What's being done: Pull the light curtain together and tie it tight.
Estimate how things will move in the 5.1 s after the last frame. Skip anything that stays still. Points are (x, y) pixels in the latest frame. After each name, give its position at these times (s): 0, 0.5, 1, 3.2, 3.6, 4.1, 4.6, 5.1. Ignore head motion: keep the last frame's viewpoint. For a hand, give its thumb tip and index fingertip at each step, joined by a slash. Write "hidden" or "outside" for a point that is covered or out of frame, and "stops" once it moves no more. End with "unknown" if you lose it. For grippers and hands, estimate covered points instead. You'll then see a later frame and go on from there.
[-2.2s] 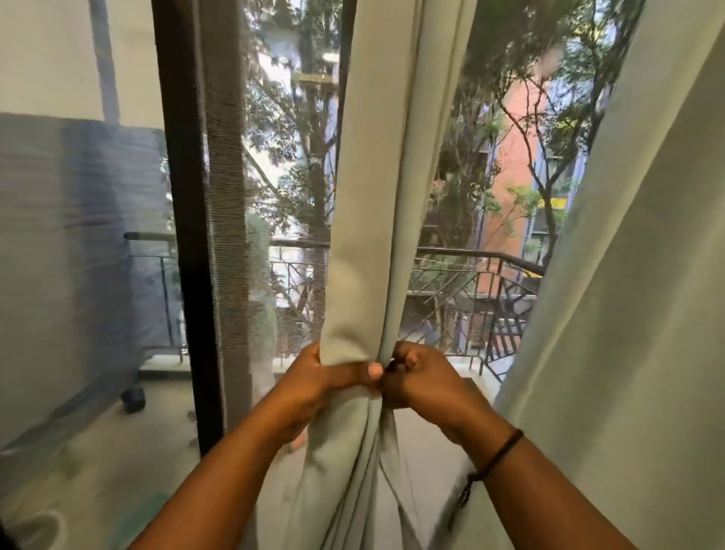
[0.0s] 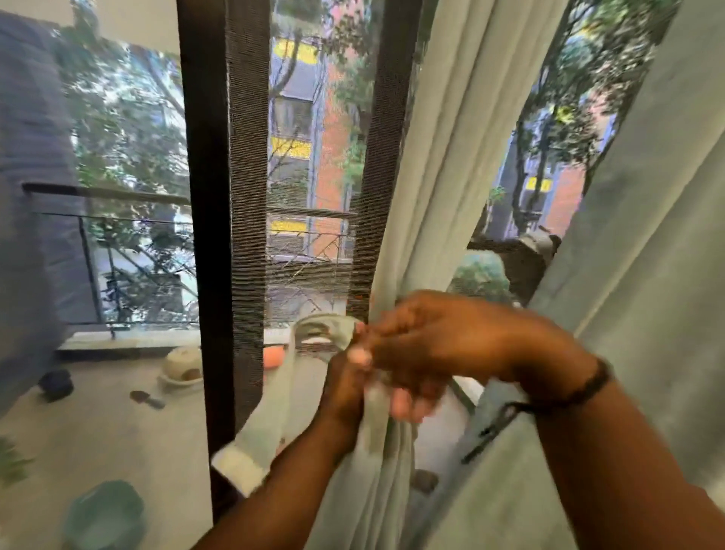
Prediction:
light green curtain: hidden (420, 289) (442, 293) hidden hidden hidden (496, 271) (500, 284)
fabric curtain tieback: (278, 380) (406, 381) (443, 374) hidden hidden hidden (516, 393) (490, 404)
right hand: (344, 356)/(360, 381) (436, 372)/(416, 335) (460, 351)/(461, 367) unknown

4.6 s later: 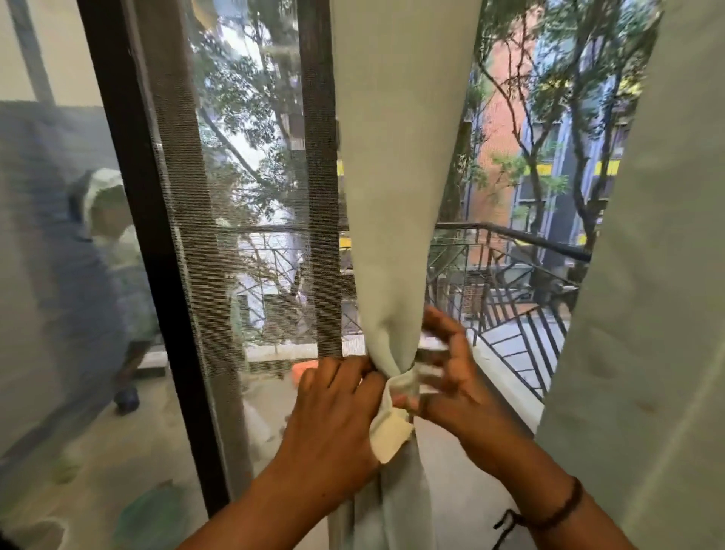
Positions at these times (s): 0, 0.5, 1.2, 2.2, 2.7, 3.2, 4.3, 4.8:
light green curtain: (391, 278) (374, 293) (408, 299) (375, 277) (367, 273) (364, 273) (337, 316) (345, 299)
fabric curtain tieback: (393, 417) (213, 440) (262, 443) (390, 417) (252, 391) outside (144, 368) (308, 338)
left hand: (401, 420)/(383, 397) (369, 431)/(369, 407) (409, 394)/(370, 419) (381, 401)/(402, 397) (355, 385)/(335, 344) (300, 293)/(309, 303) (214, 274)/(217, 299) (307, 344)/(312, 351)
right hand: (398, 403)/(418, 310) (336, 441)/(332, 371) (356, 459)/(361, 460) (398, 394)/(422, 377) (323, 440)/(336, 412) (319, 448)/(325, 447) (322, 435)/(332, 433) (341, 453)/(334, 457)

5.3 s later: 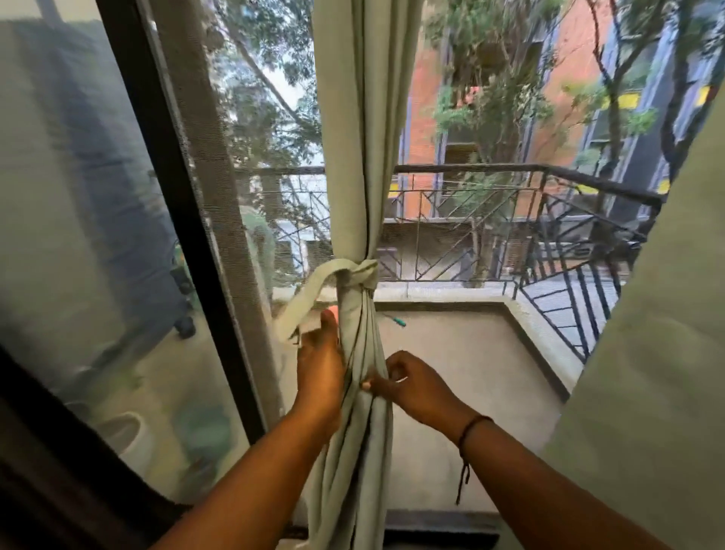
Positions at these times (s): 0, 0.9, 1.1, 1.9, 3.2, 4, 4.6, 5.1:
light green curtain: (358, 272) (305, 325) (278, 332) (319, 337) (381, 358) (292, 372) (301, 387) (374, 357)
left hand: (328, 307)/(343, 319) (265, 412)/(254, 391) (254, 425)/(251, 385) (269, 474)/(282, 454) (319, 418)/(331, 419) (200, 407)/(222, 404) (194, 423)/(198, 388) (258, 395)/(251, 378)
right hand: (361, 379)/(382, 373) (466, 393)/(453, 386) (357, 428)/(351, 435) (299, 462)/(312, 446) (437, 425)/(422, 411) (352, 423)/(337, 447) (374, 418)/(377, 403) (493, 403)/(501, 399)

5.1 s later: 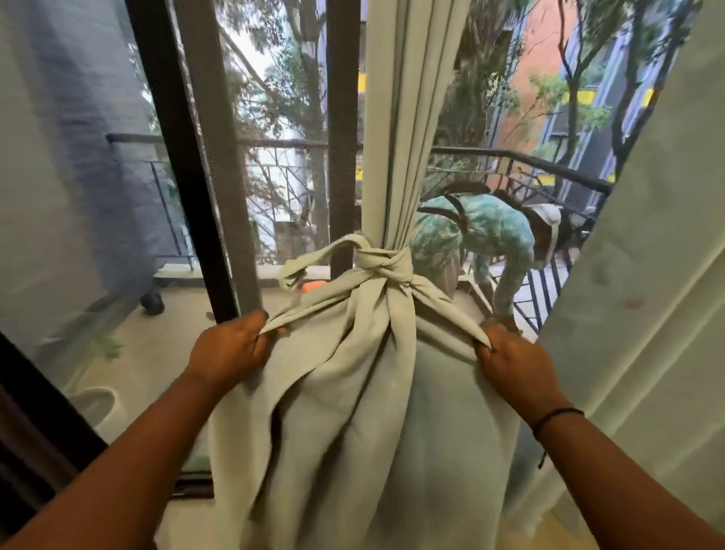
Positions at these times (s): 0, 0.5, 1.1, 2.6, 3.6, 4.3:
light green curtain: (379, 301) (403, 191) (385, 123) outside outside hidden
fabric curtain tieback: (346, 246) (412, 231) (502, 201) stops
left hand: (282, 330)/(266, 322) (385, 196)/(382, 203) (349, 145)/(370, 135) outside outside outside
right hand: (477, 335)/(482, 335) (436, 239)/(431, 216) (393, 167)/(392, 160) outside (538, 11)/outside outside

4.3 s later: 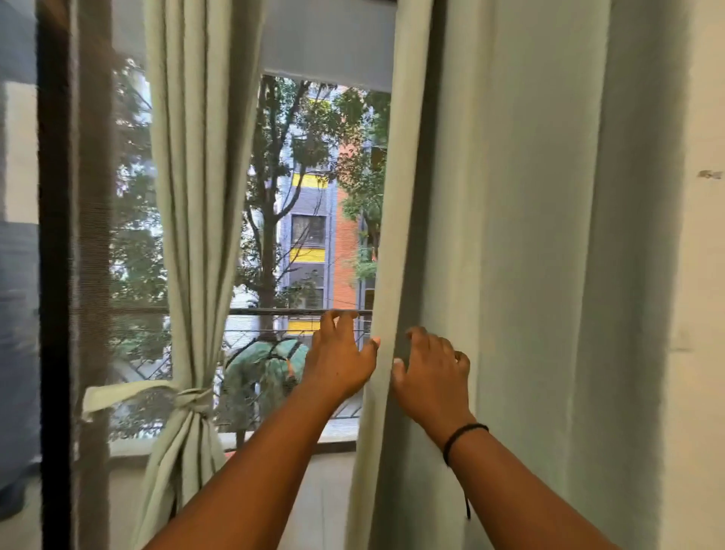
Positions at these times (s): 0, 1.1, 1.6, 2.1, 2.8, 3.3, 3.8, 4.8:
light green curtain: (527, 272) (502, 147) (488, 118) (541, 122) (554, 126) (494, 122) (466, 114) (484, 101)
left hand: (376, 334)/(356, 308) (446, 128)/(422, 105) (444, 38)/(422, 32) (534, 35)/(524, 52) (581, 52)/(552, 44) (471, 57)/(468, 52) (450, 42)/(438, 30) (493, 62)/(477, 39)
right hand: (399, 359)/(409, 331) (445, 129)/(470, 114) (473, 70)/(479, 76) (548, 69)/(548, 68) (571, 61)/(595, 46) (543, 63)/(537, 61) (452, 45)/(458, 53) (523, 29)/(521, 22)

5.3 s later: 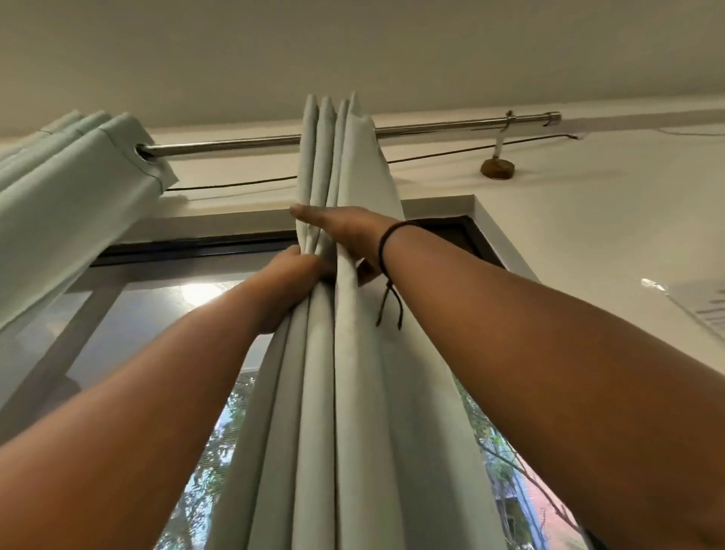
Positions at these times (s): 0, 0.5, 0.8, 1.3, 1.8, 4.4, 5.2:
light green curtain: (346, 329) (463, 315) (576, 301) (506, 304) (562, 307) outside hidden
left hand: (343, 273)/(343, 268) (461, 246)/(456, 245) (573, 234)/(563, 233) (504, 216)/(471, 238) (616, 186)/(530, 213) unknown
right hand: (291, 213)/(316, 236) (459, 220)/(458, 240) (562, 212)/(553, 218) (493, 227)/(492, 237) (536, 206)/(523, 230) unknown

